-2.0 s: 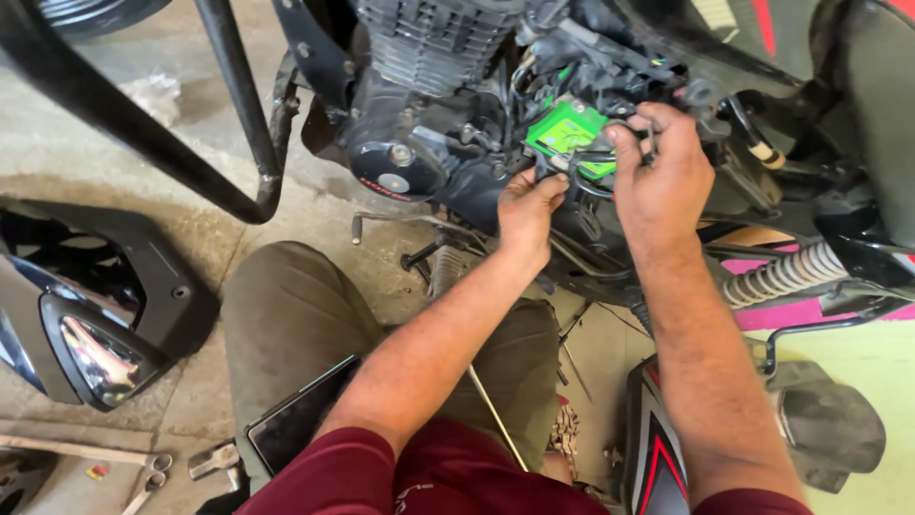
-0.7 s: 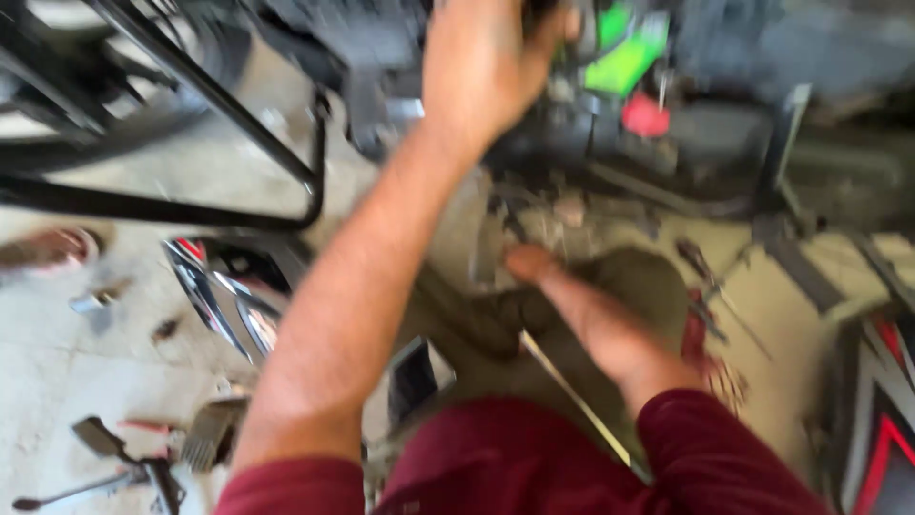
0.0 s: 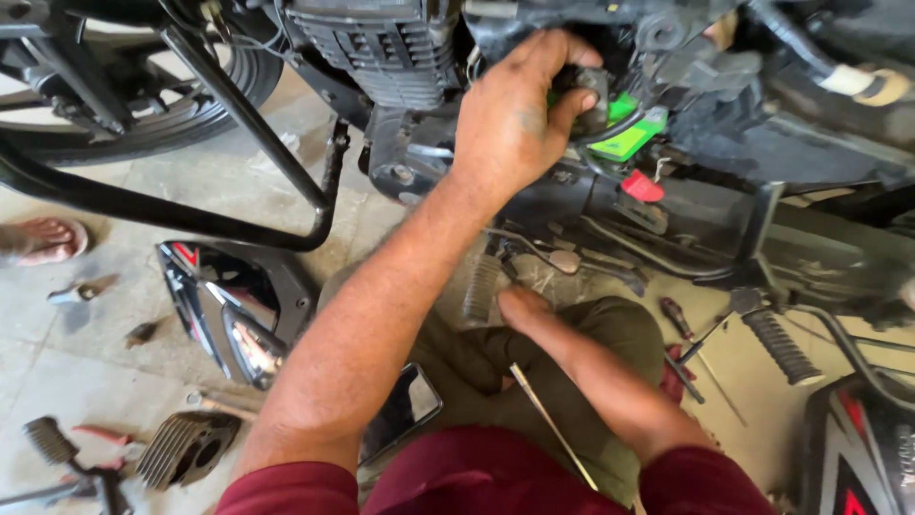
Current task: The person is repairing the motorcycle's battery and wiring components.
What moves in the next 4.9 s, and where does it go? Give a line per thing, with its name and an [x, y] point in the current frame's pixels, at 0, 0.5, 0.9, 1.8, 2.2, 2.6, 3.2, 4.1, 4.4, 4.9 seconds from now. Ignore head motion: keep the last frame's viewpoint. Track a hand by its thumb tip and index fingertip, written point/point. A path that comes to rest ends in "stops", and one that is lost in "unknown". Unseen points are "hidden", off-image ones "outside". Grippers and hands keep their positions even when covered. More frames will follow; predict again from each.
green-handled screwdriver: hidden hidden hidden [661, 166] [605, 189] [602, 173] [589, 160] [589, 156] [596, 152] [595, 160]
metal battery bracket: [593, 94] [597, 102] [587, 90] [613, 112] [619, 108] [620, 112] [619, 102] [613, 104] [612, 101] [628, 113]
left hand: [590, 97]/[586, 59] [598, 101]/[588, 65] [589, 100]/[590, 63] [612, 105]/[617, 81] [614, 105]/[627, 81] [609, 102]/[618, 77] [605, 99]/[628, 60] [609, 107]/[619, 68] [593, 96]/[618, 66] [613, 111]/[631, 70]
right hand: [512, 310]/[513, 310] [599, 229]/[599, 227] [598, 114]/[596, 92] [623, 191]/[636, 156] [626, 193]/[594, 172] [623, 163]/[590, 160] [608, 138]/[574, 155] [602, 134]/[583, 149] [618, 128]/[592, 141] [607, 143]/[585, 150]

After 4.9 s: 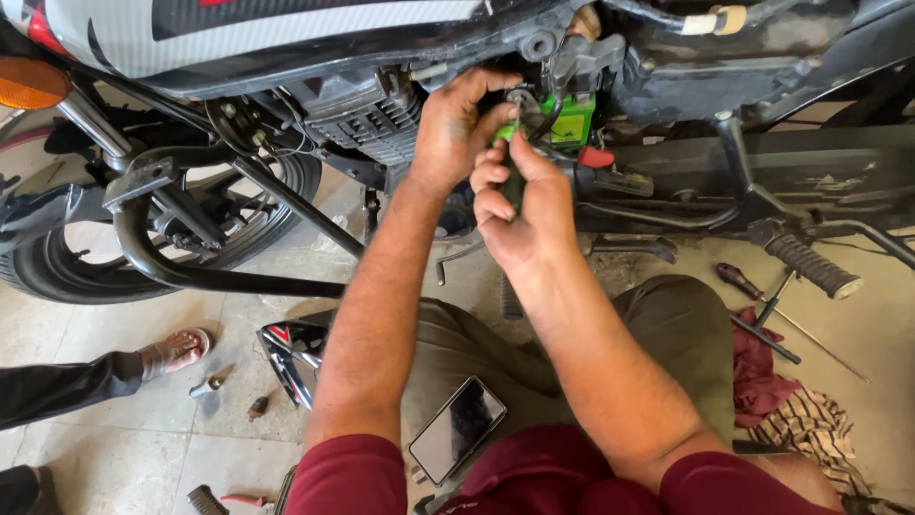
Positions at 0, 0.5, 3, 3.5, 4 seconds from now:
T-handle socket wrench: [772, 303] [772, 303] hidden [834, 374] [563, 347]
metal battery bracket: [525, 109] [521, 106] hidden [496, 127] hidden
right hand: [518, 135]/[500, 145] [523, 131]/[509, 143] [710, 302]/[719, 307] [847, 395]/[859, 405] [612, 470]/[603, 435]

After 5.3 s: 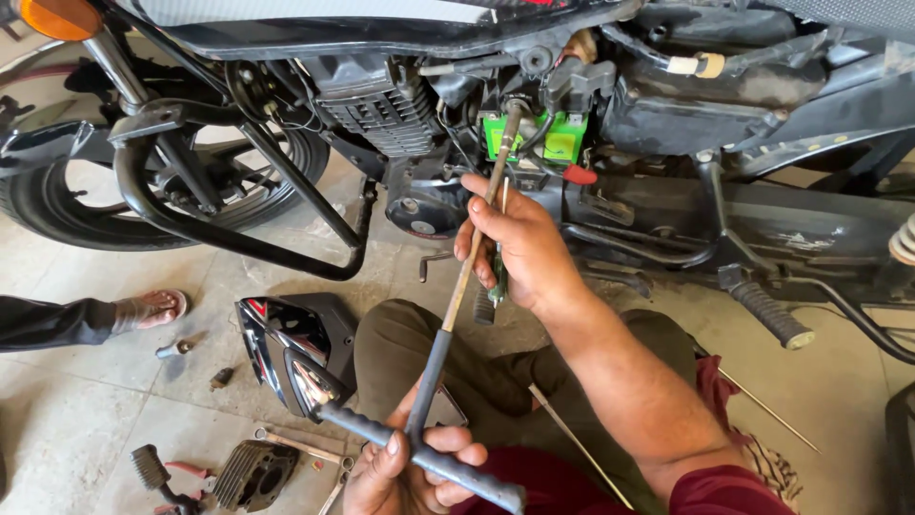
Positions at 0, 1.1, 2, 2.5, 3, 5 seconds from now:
green-handled screwdriver: [500, 250] [467, 337] [472, 312] [467, 298] [465, 289] [543, 246]
T-handle socket wrench: [455, 308] [452, 280] [447, 292] [449, 285] [443, 287] [277, 410]
left hand: [392, 437]/[426, 378] [425, 426]/[369, 361] [481, 319]/[432, 290] [367, 440]/[318, 406] unknown
right hand: [476, 201]/[463, 180] [426, 324]/[423, 311] [443, 276]/[430, 266] [443, 264]/[428, 259] [447, 248]/[427, 241] [539, 225]/[526, 197]

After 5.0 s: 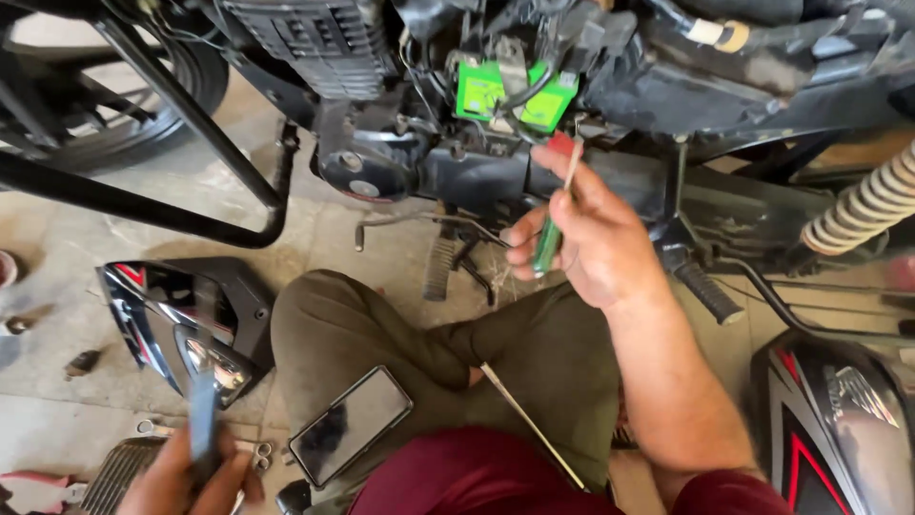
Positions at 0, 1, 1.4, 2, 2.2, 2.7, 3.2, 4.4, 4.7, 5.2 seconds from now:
green-handled screwdriver: [555, 222] [567, 140] [570, 134] [555, 133] [555, 135] [658, 249] [516, 327] [547, 291] [614, 215] hidden
T-handle socket wrench: [203, 415] [333, 275] [331, 272] [331, 271] [331, 267] [323, 256] [314, 235] [318, 228] stops
left hand: [240, 455]/[237, 447] [343, 317]/[338, 302] [348, 313]/[345, 299] [347, 314]/[344, 298] [348, 310]/[345, 296] [339, 284]/[342, 277] [340, 268]/[336, 264] [558, 134]/[564, 97] [548, 126]/[553, 96] [547, 119]/[552, 109]
right hand: [557, 198]/[536, 162] [576, 129]/[550, 131] [576, 124]/[552, 128] [562, 122]/[543, 125] [564, 124]/[543, 126] [637, 252]/[637, 243] [502, 331]/[505, 326] [543, 311]/[540, 315] [580, 216]/[581, 200] [527, 142]/[549, 117]

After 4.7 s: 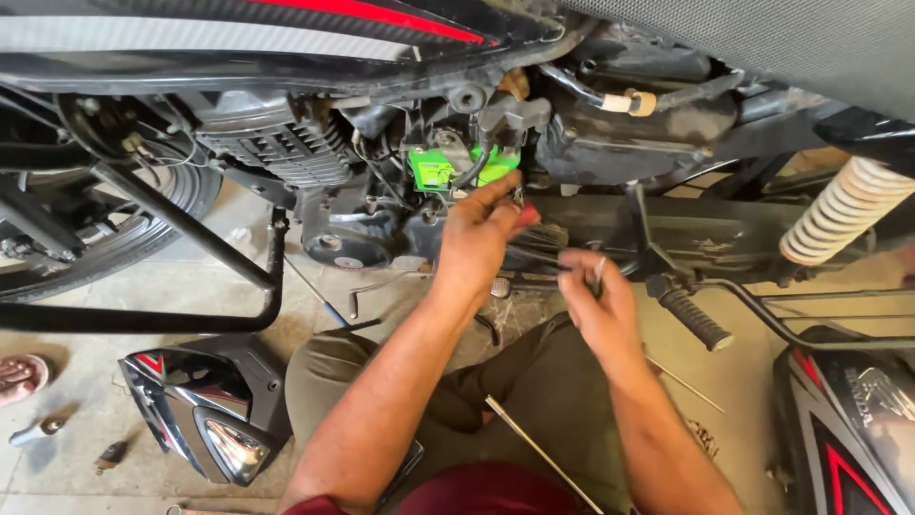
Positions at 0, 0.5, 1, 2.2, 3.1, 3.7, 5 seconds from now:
green-handled screwdriver: [598, 275] hidden hidden hidden [559, 202] [549, 194] hidden
battery cable with red terminal cap: [526, 216] [524, 205] [524, 195] [534, 209] [531, 170] [525, 170] hidden
left hand: [517, 204]/[519, 174] [514, 199]/[519, 188] [500, 193]/[498, 181] [505, 215]/[509, 202] [499, 219]/[489, 204] [508, 207]/[488, 202] [479, 186]/[467, 165]
right hand: [564, 280]/[564, 262] [502, 215]/[520, 189] [519, 206]/[534, 179] [520, 213]/[539, 204] [525, 175]/[518, 179] [520, 169]/[526, 192] unknown

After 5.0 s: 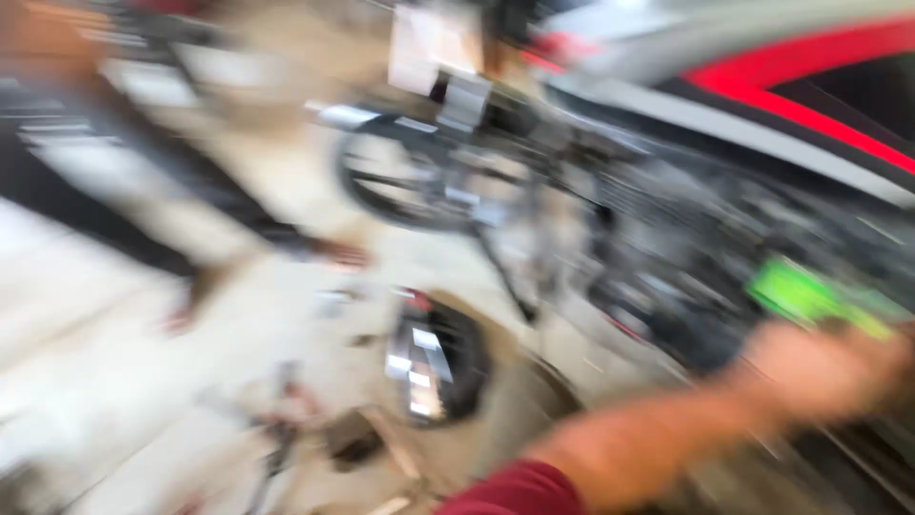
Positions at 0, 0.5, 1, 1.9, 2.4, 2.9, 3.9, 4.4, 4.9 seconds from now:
green-handled screwdriver: hidden hidden hidden hidden hidden hidden hidden [913, 367] [884, 388]
battery cable with red terminal cap: hidden hidden hidden hidden hidden [861, 327] [888, 328] [902, 328] outside

